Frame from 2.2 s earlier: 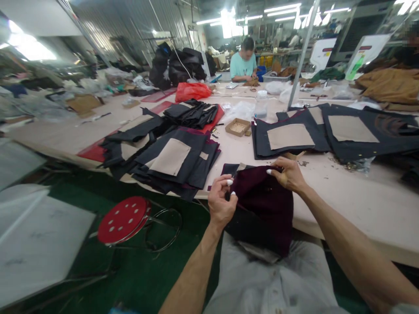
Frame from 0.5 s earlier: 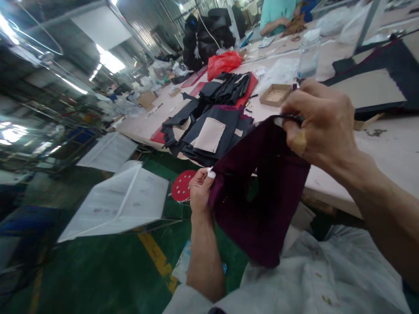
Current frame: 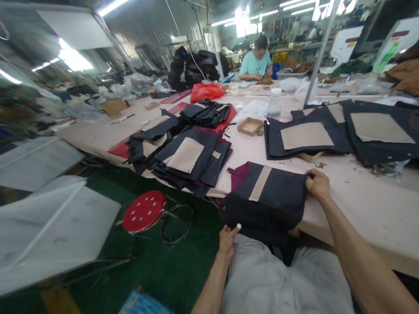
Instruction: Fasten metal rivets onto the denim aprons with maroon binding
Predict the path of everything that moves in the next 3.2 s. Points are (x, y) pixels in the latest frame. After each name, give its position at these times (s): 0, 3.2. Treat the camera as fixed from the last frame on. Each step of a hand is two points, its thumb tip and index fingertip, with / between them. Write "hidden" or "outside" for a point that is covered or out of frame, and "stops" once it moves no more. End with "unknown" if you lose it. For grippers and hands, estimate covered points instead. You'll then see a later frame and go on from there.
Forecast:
right hand: (308, 180)/(305, 175) (315, 191)/(312, 189)

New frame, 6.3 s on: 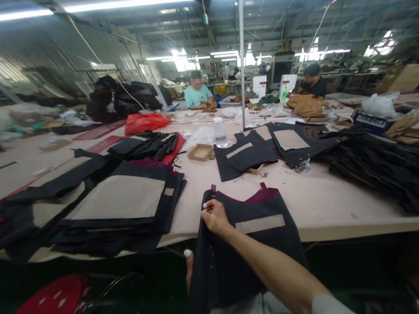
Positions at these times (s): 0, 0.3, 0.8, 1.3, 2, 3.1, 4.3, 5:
dark denim apron with maroon lining and beige pocket: (250, 244) (245, 235) (238, 229) (234, 225) (231, 227) (232, 229) (232, 228) (227, 227)
right hand: (204, 212)/(204, 207) (221, 208)/(217, 201) (263, 201)/(259, 190) (271, 176)/(270, 175) (268, 176)/(267, 176) (265, 193)/(265, 194) (263, 194)/(265, 189) unknown

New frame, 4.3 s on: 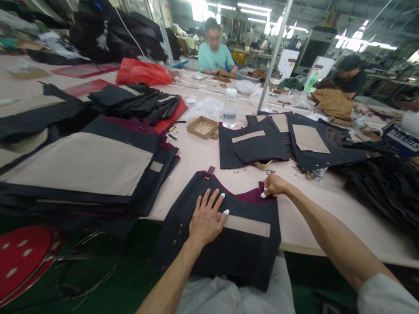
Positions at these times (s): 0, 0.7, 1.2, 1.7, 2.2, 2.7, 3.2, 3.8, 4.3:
dark denim apron with maroon lining and beige pocket: (223, 231) (219, 234) (219, 236) (220, 233) (221, 234) (221, 233) (222, 231) (221, 236) (208, 250)
left hand: (225, 212)/(226, 196) (223, 212)/(224, 196) (223, 213)/(224, 197) (224, 214)/(224, 198) (224, 214)/(225, 197) (225, 213)/(225, 197) (225, 212)/(226, 196) (225, 214)/(224, 197) (272, 288)/(255, 267)

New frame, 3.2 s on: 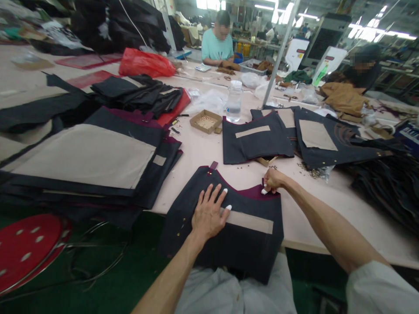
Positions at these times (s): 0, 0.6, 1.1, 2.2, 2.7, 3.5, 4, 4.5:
dark denim apron with maroon lining and beige pocket: (224, 227) (223, 232) (210, 248) (240, 260) (245, 235) (241, 224) stops
left hand: (227, 208)/(228, 192) (227, 210)/(227, 194) (276, 288)/(258, 266) (186, 233)/(189, 194) (215, 201)/(217, 186) (222, 204)/(225, 190) (224, 205)/(227, 191) (224, 206)/(227, 192)
right hand: (266, 194)/(268, 189) (281, 211)/(285, 208) (263, 262)/(265, 248) (312, 255)/(300, 228) (283, 224)/(284, 209) (304, 172)/(303, 170) (301, 175)/(301, 176) (284, 189)/(283, 190)

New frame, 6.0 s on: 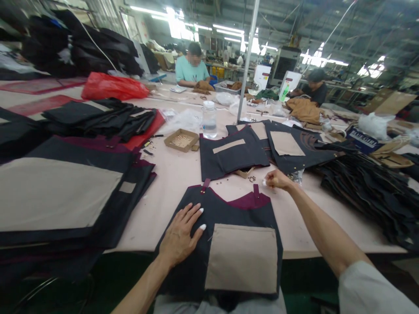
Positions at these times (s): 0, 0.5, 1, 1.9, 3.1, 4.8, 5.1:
dark denim apron with maroon lining and beige pocket: (223, 244) (221, 243) (223, 245) (223, 246) (229, 255) outside outside
left hand: (203, 227)/(205, 210) (203, 226)/(205, 210) (202, 228)/(205, 212) (202, 231)/(204, 213) (200, 237)/(201, 220) unknown
right hand: (268, 183)/(268, 182) (279, 174)/(280, 172) (279, 179)/(281, 178) (259, 199)/(260, 201) (272, 223)/(275, 226) outside outside

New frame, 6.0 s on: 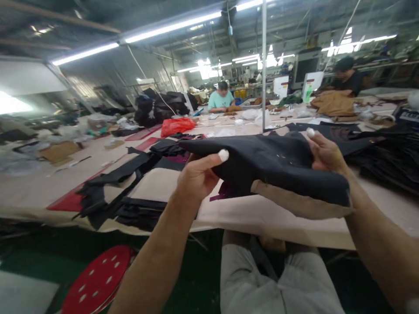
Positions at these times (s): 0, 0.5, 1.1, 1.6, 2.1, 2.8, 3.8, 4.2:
dark denim apron with maroon lining and beige pocket: (268, 170) (262, 170) (244, 192) (243, 193) (242, 191) (241, 195) stops
left hand: (221, 149)/(223, 143) (221, 151)/(223, 147) (217, 186)/(216, 185) (254, 184)/(254, 177) (276, 191)/(273, 191) (261, 208)/(265, 201) (264, 199)/(267, 198) (263, 197)/(267, 195)

